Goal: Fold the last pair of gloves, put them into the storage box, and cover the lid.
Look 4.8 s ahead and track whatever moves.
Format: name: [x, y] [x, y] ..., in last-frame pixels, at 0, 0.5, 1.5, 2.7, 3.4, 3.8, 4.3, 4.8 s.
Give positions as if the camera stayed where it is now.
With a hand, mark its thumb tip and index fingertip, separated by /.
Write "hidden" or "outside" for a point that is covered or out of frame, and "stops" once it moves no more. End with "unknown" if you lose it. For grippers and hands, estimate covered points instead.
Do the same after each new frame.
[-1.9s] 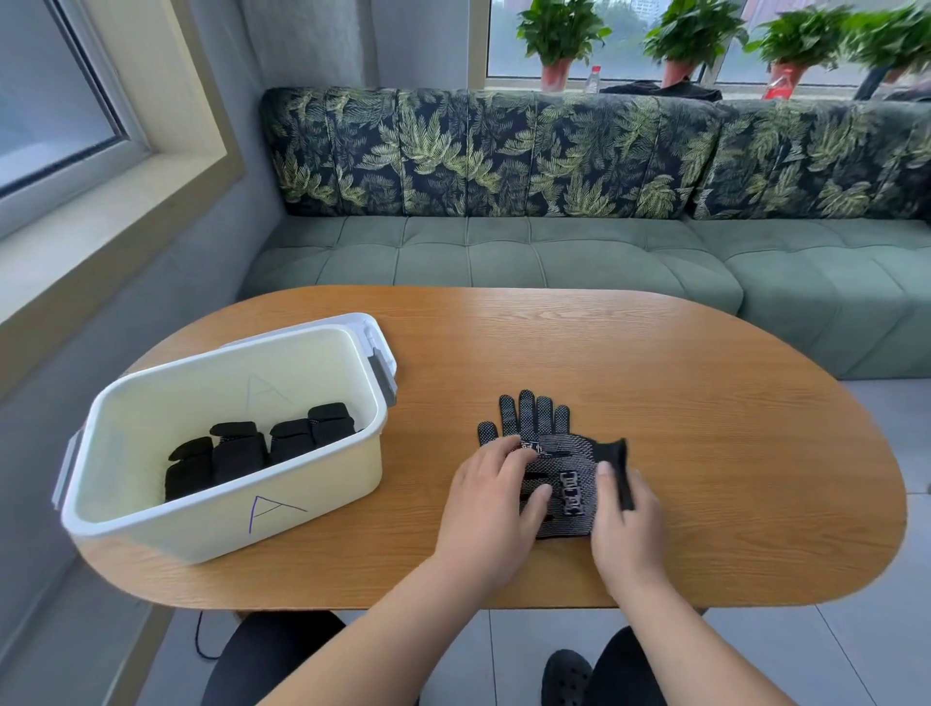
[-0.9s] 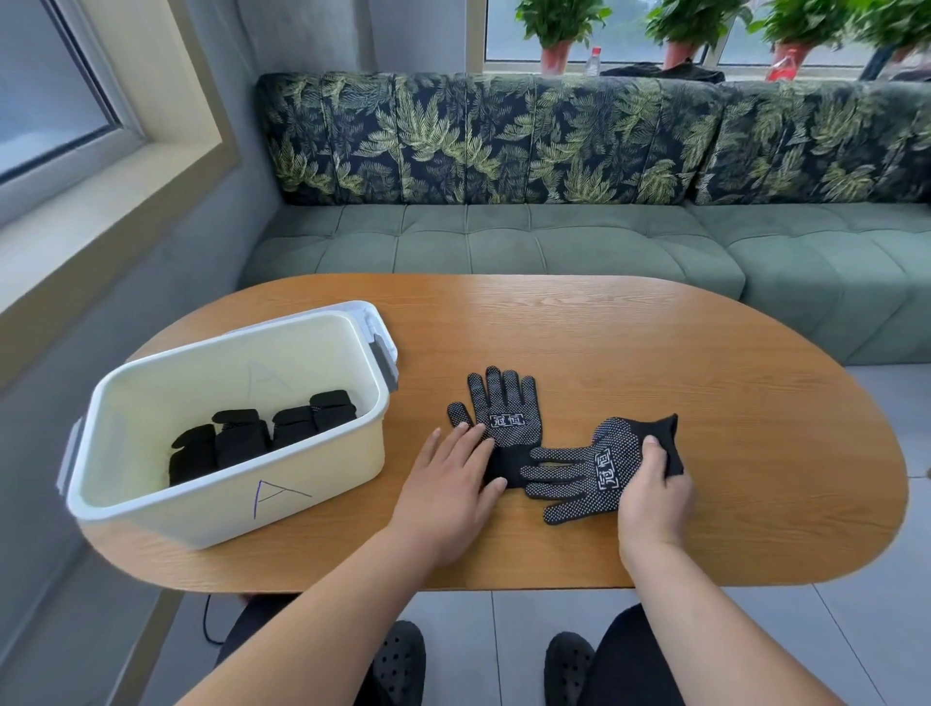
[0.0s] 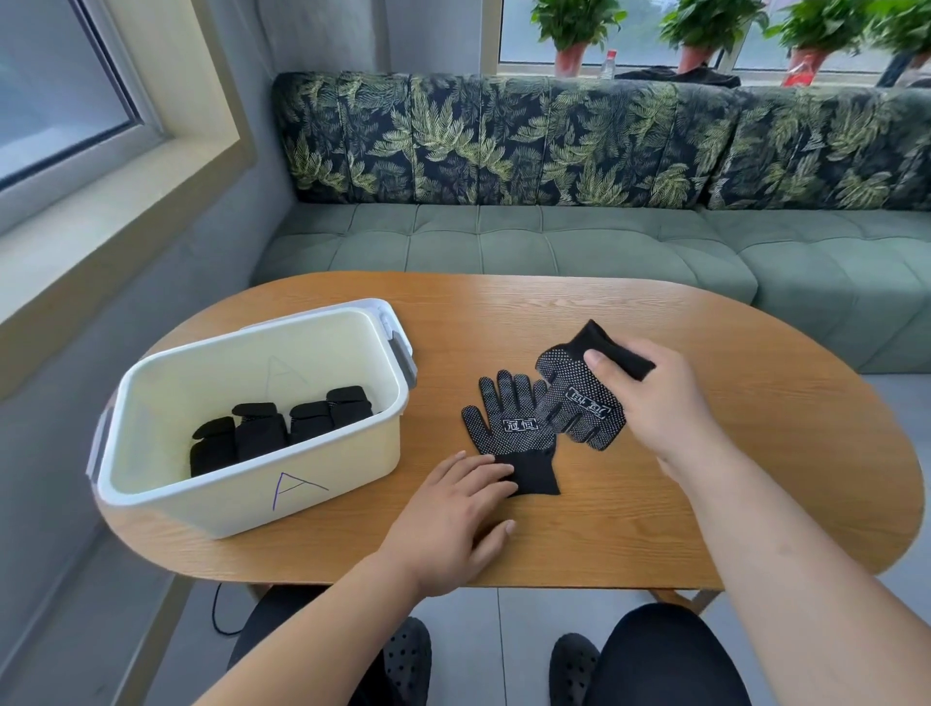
black dotted work glove: [585, 390] [554, 364] [521, 426] [520, 428] [514, 428] [514, 418] [507, 447] [517, 443]
black dotted work glove: [518, 428] [518, 428] [518, 428] hidden hidden hidden hidden [510, 460]
left hand: [512, 518]/[513, 483] [505, 522]/[510, 502] [504, 519]/[510, 500] [505, 517]/[509, 489] [501, 516]/[506, 494] [500, 509]/[502, 473] [503, 493]/[496, 450] [510, 511]/[507, 484]
right hand: [590, 355]/[587, 348] [561, 333]/[555, 316] [555, 484]/[539, 471] [533, 471]/[523, 455] [483, 411]/[498, 376] [474, 400]/[497, 365] [508, 437]/[519, 396] [536, 478]/[541, 436]

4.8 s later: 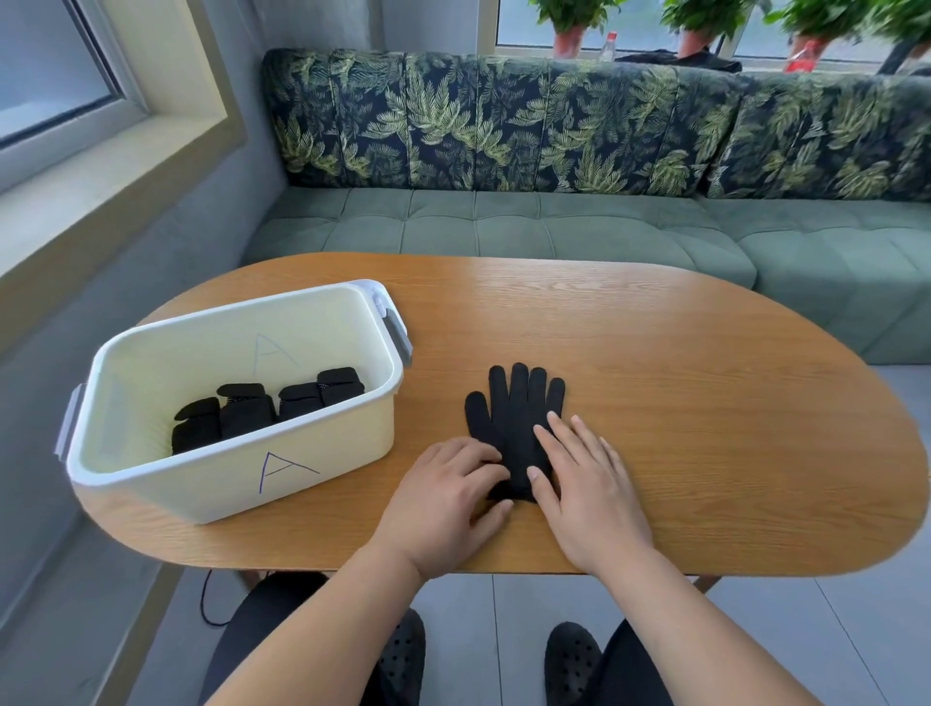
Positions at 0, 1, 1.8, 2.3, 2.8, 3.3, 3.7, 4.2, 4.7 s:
black dotted work glove: [516, 426] [513, 435] [518, 440] [521, 439] [522, 436] [515, 438] [515, 459] stops
black dotted work glove: [516, 432] [513, 440] [518, 448] [521, 447] [522, 445] [515, 445] [515, 464] stops
left hand: [509, 497]/[506, 469] [505, 484]/[497, 469] [490, 475]/[493, 457] [485, 478]/[499, 455] [499, 482]/[499, 451] [495, 482]/[501, 451] [488, 467]/[493, 438] [481, 459]/[484, 439] [492, 478]/[500, 455]
right hand: [536, 462]/[541, 419] [534, 491]/[532, 470] [544, 474]/[557, 456] [544, 479]/[538, 470] [531, 485]/[535, 462] [538, 480]/[537, 456] [542, 466]/[544, 447] [541, 467]/[534, 456] [542, 471]/[536, 452]

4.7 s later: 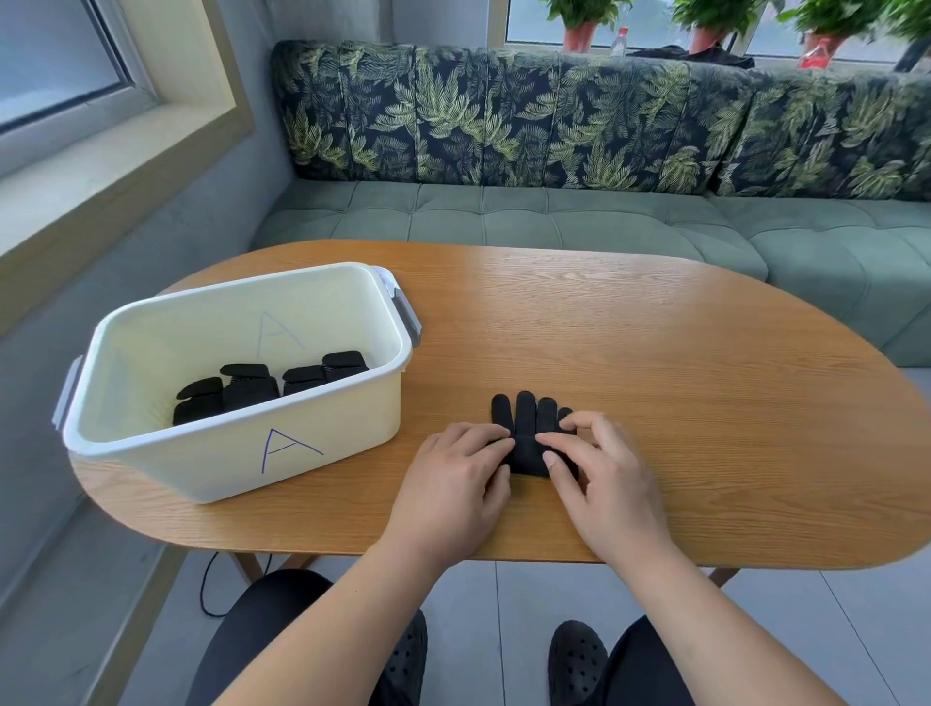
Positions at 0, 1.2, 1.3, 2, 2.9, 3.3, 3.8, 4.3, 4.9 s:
left hand: [501, 463]/[509, 441] [498, 459]/[502, 421] [498, 456]/[503, 420] [524, 476]/[521, 431] [532, 480]/[524, 411] [531, 478]/[521, 409] [502, 455]/[498, 398] [497, 439]/[493, 431] [521, 422]/[498, 412]
right hand: [552, 457]/[546, 438] [559, 465]/[550, 431] [559, 462]/[551, 429] [570, 445]/[570, 417] [541, 458]/[541, 407] [540, 458]/[539, 405] [562, 439]/[551, 411] [553, 449]/[543, 427] [563, 427]/[559, 407]

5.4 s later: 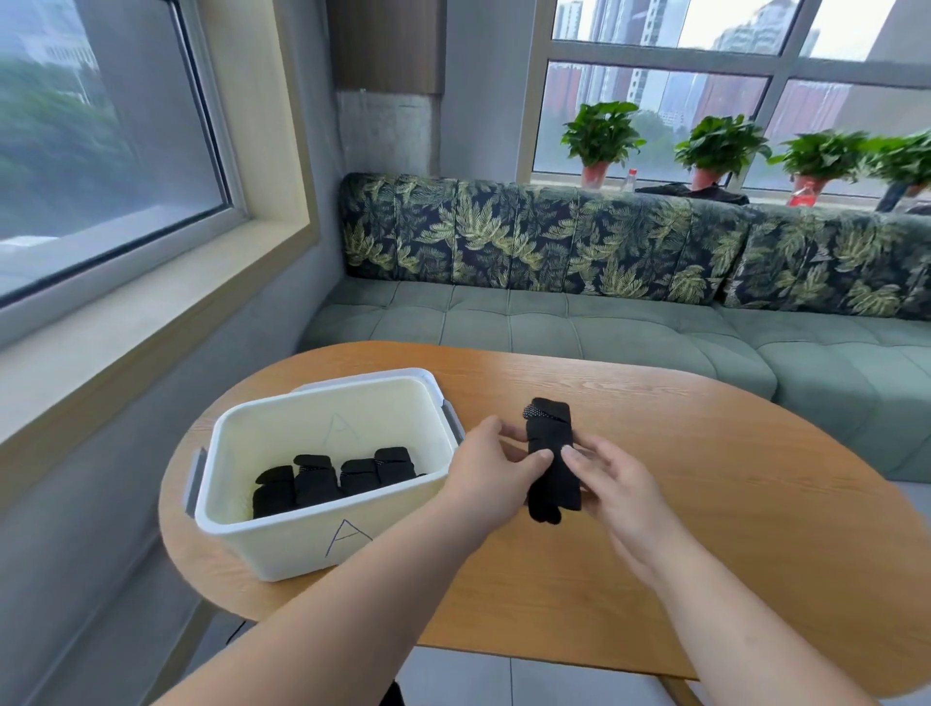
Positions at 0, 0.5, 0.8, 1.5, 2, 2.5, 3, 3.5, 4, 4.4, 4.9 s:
black dotted work glove: [551, 459] [414, 406] [358, 428] [338, 469] [337, 477] [334, 472] [350, 470] hidden hidden hidden hidden
black dotted work glove: [551, 463] [414, 411] [359, 433] [339, 473] [338, 481] [334, 476] [351, 475] hidden hidden hidden hidden
white storage box marked A: [326, 476] [326, 476] [326, 476] [326, 476] [326, 476] [326, 476] [342, 480] [456, 460] [508, 435] [511, 426] [511, 434]
left hand: [552, 452]/[528, 441] [406, 387]/[397, 392] [331, 415]/[335, 415] [322, 471]/[321, 471] [310, 498]/[316, 481] [303, 475]/[311, 473] [317, 438]/[285, 416] [436, 420]/[402, 396] [489, 399]/[460, 374] [486, 385]/[467, 366] [405, 394]/[402, 377]
right hand: [569, 451]/[560, 432] [430, 399]/[436, 391] [372, 420]/[373, 411] [353, 466]/[350, 454] [373, 480]/[356, 469] [374, 446]/[346, 452] [375, 429]/[392, 401] [487, 424]/[503, 395] [539, 408]/[553, 385] [542, 399]/[554, 380] [467, 379]/[465, 361]

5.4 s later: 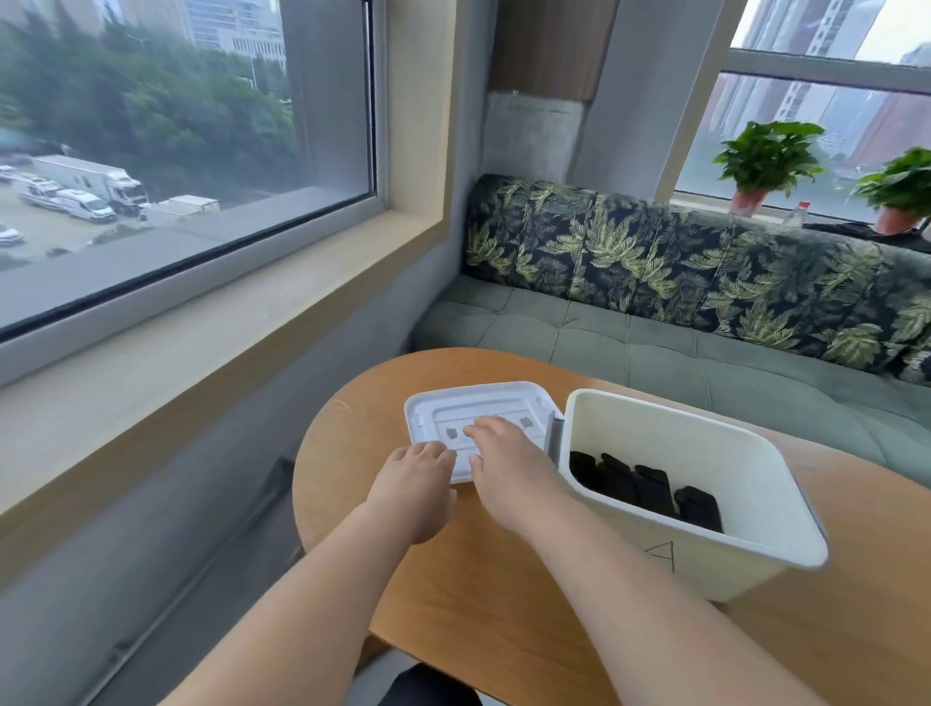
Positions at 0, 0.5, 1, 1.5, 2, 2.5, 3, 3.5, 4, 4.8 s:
white storage box marked A: [681, 492] [681, 492] [681, 492] [681, 492] [681, 492] [681, 492] [681, 492] [677, 525] stops
white box lid with gray handle: [480, 425] [464, 441] [420, 441] [444, 458] [607, 409] [704, 454] [678, 463] stops
left hand: [448, 479]/[450, 460] [418, 502]/[424, 497] [390, 461]/[396, 451] [418, 320]/[424, 310] [488, 319]/[496, 328] [592, 420]/[609, 417] [573, 435]/[571, 446] [586, 436]/[554, 396] [585, 434]/[567, 398] [581, 439]/[592, 399]
right hand: [479, 451]/[467, 421] [465, 505]/[462, 470] [459, 464]/[442, 456] [525, 391]/[535, 358] [741, 432]/[751, 408] [824, 490]/[811, 477] [792, 492]/[779, 463] [791, 497]/[774, 466] [783, 495]/[827, 500] [779, 488]/[788, 487]

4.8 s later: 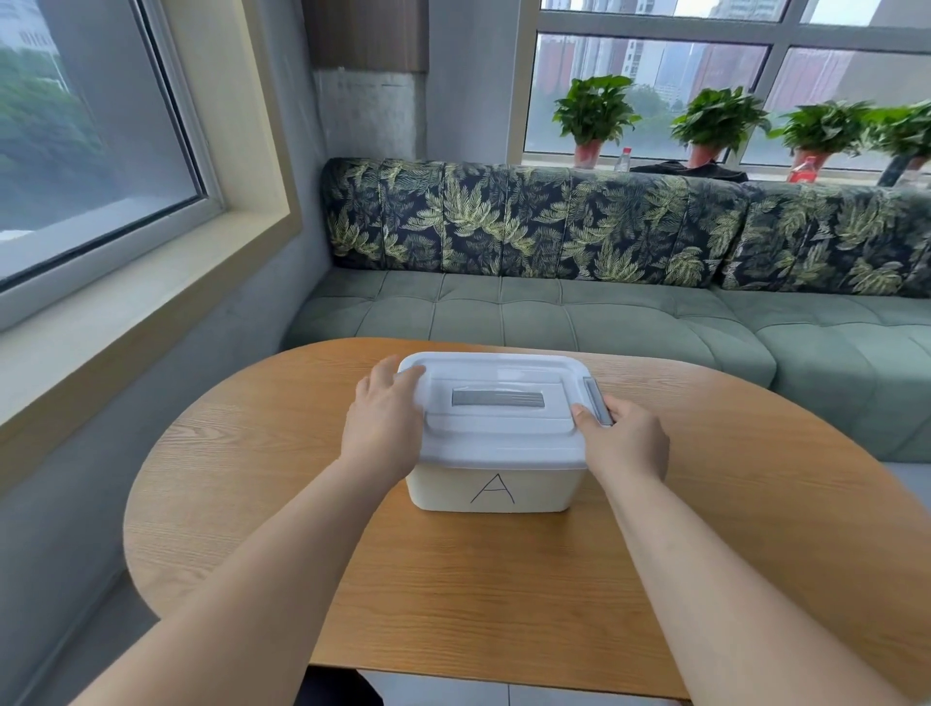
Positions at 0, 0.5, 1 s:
white storage box marked A: [496, 459] [421, 476] [303, 474]
white box lid with gray handle: [499, 406] [423, 420] [314, 420]
left hand: [410, 404]/[417, 364] [386, 411]/[392, 391] [314, 426]/[315, 390]
right hand: [581, 404]/[593, 401] [513, 385]/[507, 369] [399, 353]/[401, 348]

